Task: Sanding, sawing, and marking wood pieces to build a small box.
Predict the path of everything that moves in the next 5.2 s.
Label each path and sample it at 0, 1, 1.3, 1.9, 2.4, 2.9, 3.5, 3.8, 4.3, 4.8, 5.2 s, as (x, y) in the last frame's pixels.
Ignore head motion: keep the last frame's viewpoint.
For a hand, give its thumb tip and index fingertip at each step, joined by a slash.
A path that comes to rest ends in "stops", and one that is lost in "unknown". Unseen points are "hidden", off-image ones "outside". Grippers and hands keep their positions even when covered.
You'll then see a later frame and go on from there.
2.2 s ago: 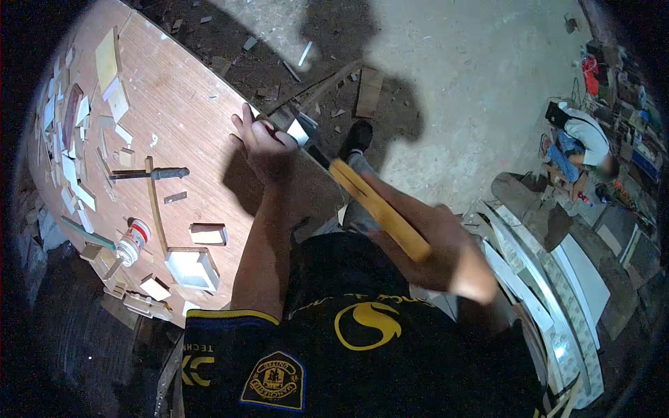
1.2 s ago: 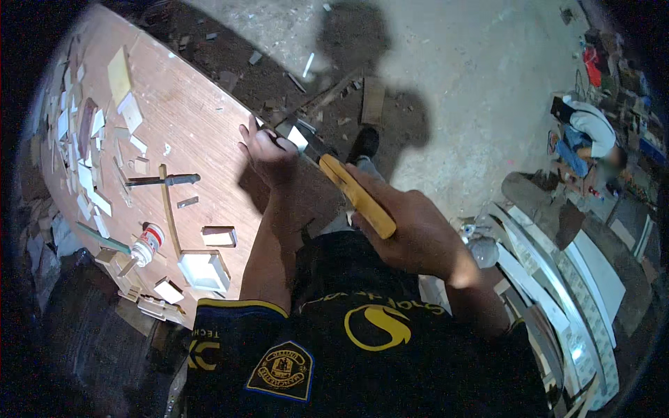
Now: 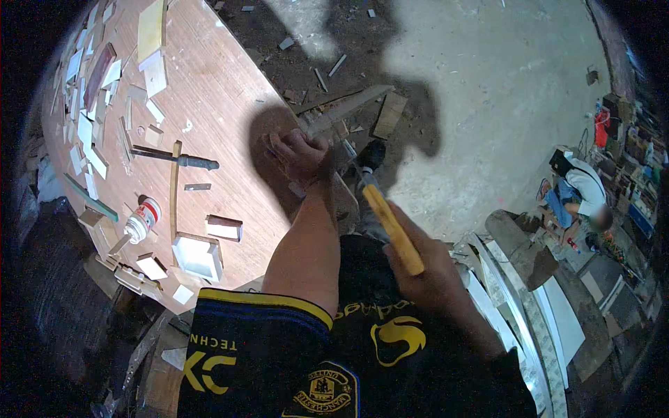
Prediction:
hand saw with yellow handle: (370, 191) (370, 199) (375, 201) (377, 213) (374, 213) (399, 226) (375, 193) (389, 204) (398, 224) (385, 193) (364, 180)
right hand: (392, 259)/(398, 209) (406, 273)/(406, 222) (403, 274)/(406, 220) (402, 282)/(407, 226) (405, 286)/(406, 231) (427, 289)/(427, 246) (414, 259)/(408, 215) (423, 274)/(419, 228) (437, 288)/(435, 244) (417, 260)/(411, 215) (407, 253)/(399, 201)

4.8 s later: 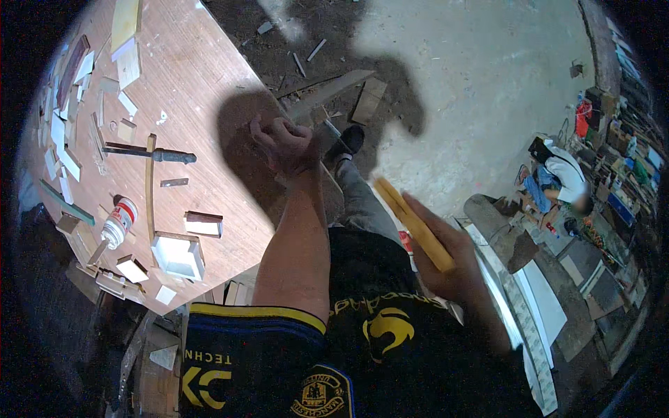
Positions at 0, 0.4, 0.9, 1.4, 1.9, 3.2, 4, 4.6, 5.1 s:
hand saw with yellow handle: (378, 183) (355, 166) (392, 204) (455, 190) (475, 219) (258, 201) (226, 196) stops
white rectangular wood piece: (323, 137) (325, 137) (324, 138) (321, 140) (315, 136) (253, 284) (204, 350) (194, 346) (219, 319)
wooden sanding block with red sandpaper: (204, 224) (204, 224) (204, 224) (204, 224) (204, 224) (204, 224) (201, 212) (168, 376) (179, 384)
left hand: (286, 122)/(284, 124) (287, 123)/(285, 124) (282, 124)/(283, 125) (285, 123)/(281, 123) (281, 124)/(277, 122) (242, 291)/(248, 267) (200, 357)/(198, 340) (201, 363)/(190, 329) (191, 330)/(209, 295)
right hand: (413, 252)/(406, 206) (400, 244)/(393, 192) (425, 269)/(415, 223) (467, 249)/(472, 209) (461, 241)/(469, 207) (302, 196)/(277, 183) (221, 208)/(197, 189) (198, 356)/(183, 352) (209, 345)/(176, 361)

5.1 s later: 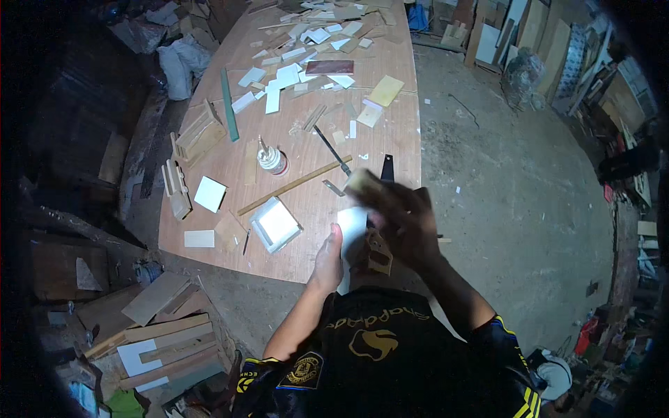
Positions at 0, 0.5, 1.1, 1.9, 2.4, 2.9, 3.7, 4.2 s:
white rectangular wood piece: (350, 238) (362, 254) (369, 269) (307, 280) (299, 279) (297, 278) (312, 264) (328, 260)
wooden sanding block with red sandpaper: (373, 194) (381, 220) (412, 218) (380, 222) (310, 236) (305, 247) (324, 246) (340, 250)
left hand: (329, 223)/(363, 223) (347, 253)/(369, 249) (364, 293)/(366, 254) (267, 273)/(326, 266) (268, 268)/(317, 262) (306, 284)/(305, 252) (325, 281)/(302, 247) (338, 277)/(326, 244)
right hand: (374, 220)/(371, 195) (389, 247)/(379, 230) (411, 234)/(413, 208) (381, 252)/(385, 200) (327, 269)/(329, 201) (333, 271)/(330, 227) (349, 264)/(352, 237) (356, 267)/(377, 230)

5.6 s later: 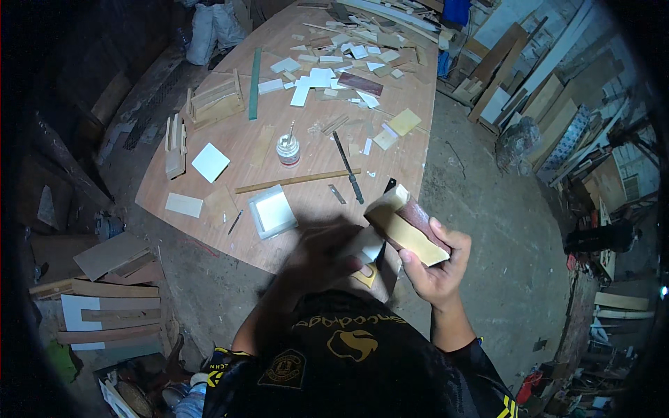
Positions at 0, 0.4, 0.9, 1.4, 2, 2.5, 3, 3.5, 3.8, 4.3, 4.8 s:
white rectangular wood piece: (363, 248) (371, 252) (360, 239) (356, 235) (356, 251) (345, 237) (350, 235) (353, 233) (312, 208) (316, 218) (316, 219)
wooden sanding block with red sandpaper: (407, 226) (404, 217) (402, 220) (393, 205) (385, 217) (407, 189) (397, 205) (402, 214) (438, 182) (423, 192) (422, 207)
left hand: (366, 265)/(366, 235) (376, 273)/(374, 236) (371, 253)/(369, 228) (364, 238)/(363, 229) (356, 228)/(368, 221) (336, 221)/(355, 221) (357, 245)/(362, 225) (360, 239)/(362, 221) (300, 203)/(330, 207) (302, 217)/(325, 207) (304, 219)/(321, 206)
right hand: (396, 249)/(429, 220) (397, 246)/(431, 217) (391, 248)/(419, 219) (391, 233)/(418, 200) (374, 242)/(394, 224) (396, 211)/(430, 187) (389, 235)/(419, 198) (394, 243)/(418, 211) (463, 191)/(429, 185) (446, 196)/(416, 191) (445, 217)/(401, 201)

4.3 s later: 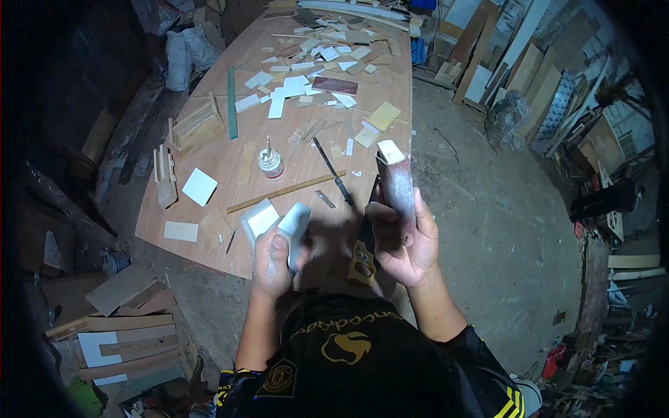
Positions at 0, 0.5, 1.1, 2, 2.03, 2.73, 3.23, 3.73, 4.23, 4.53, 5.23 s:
white rectangular wood piece: (293, 230) (292, 231) (300, 231) (319, 262) (319, 260) (319, 271) (320, 241) (325, 238) (335, 236) (331, 232) (341, 235)
wooden sanding block with red sandpaper: (396, 188) (396, 204) (419, 210) (361, 226) (367, 220) (362, 235) (362, 223) (354, 208) (358, 199) (355, 199) (381, 212)
left hand: (274, 231)/(303, 217) (277, 234)/(299, 217) (283, 235)/(306, 222) (315, 264)/(323, 253) (315, 260)/(323, 250) (280, 232)/(331, 243) (323, 253)/(323, 230) (327, 245)/(330, 227) (331, 243)/(330, 223) (334, 244)/(330, 222) (350, 241)/(343, 220)
right hand: (421, 189)/(388, 189) (421, 211)/(374, 201) (430, 203)/(385, 203) (366, 263)/(356, 198) (366, 260)/(363, 192) (350, 251)/(377, 192) (362, 248)/(363, 179) (368, 239)/(358, 172) (371, 227)/(361, 162) (373, 231)/(360, 168) (383, 232)/(377, 180)

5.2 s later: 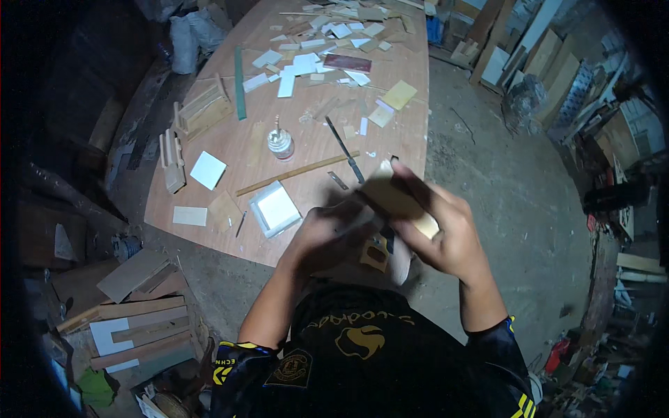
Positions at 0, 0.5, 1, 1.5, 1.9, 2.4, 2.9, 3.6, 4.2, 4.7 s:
white rectangular wood piece: (353, 222) (399, 227) (443, 243) (455, 254) (446, 257) (411, 252) (262, 266) (228, 247) (277, 243) (325, 199)
wooden sanding block with red sandpaper: (397, 201) (453, 226) (494, 250) (496, 240) (491, 246) (451, 234) (343, 229) (343, 206) (309, 204) hidden
left hand: (363, 228)/(356, 205) (403, 245)/(409, 227) (441, 254)/(456, 244) (468, 268)/(449, 245) (456, 272)/(438, 248) (417, 269)/(406, 247) (241, 246)/(274, 254) (208, 227)/(235, 233) (274, 221)/(275, 219) (229, 226)/(237, 228)
right hand: (398, 222)/(393, 166) (448, 240)/(459, 197) (482, 265)/(507, 228) (484, 261)/(500, 228) (480, 260)/(492, 229) (447, 253)/(456, 217) (342, 231)/(348, 211) (338, 210)/(354, 195) (292, 244)/(289, 224) (325, 217)/(325, 206)

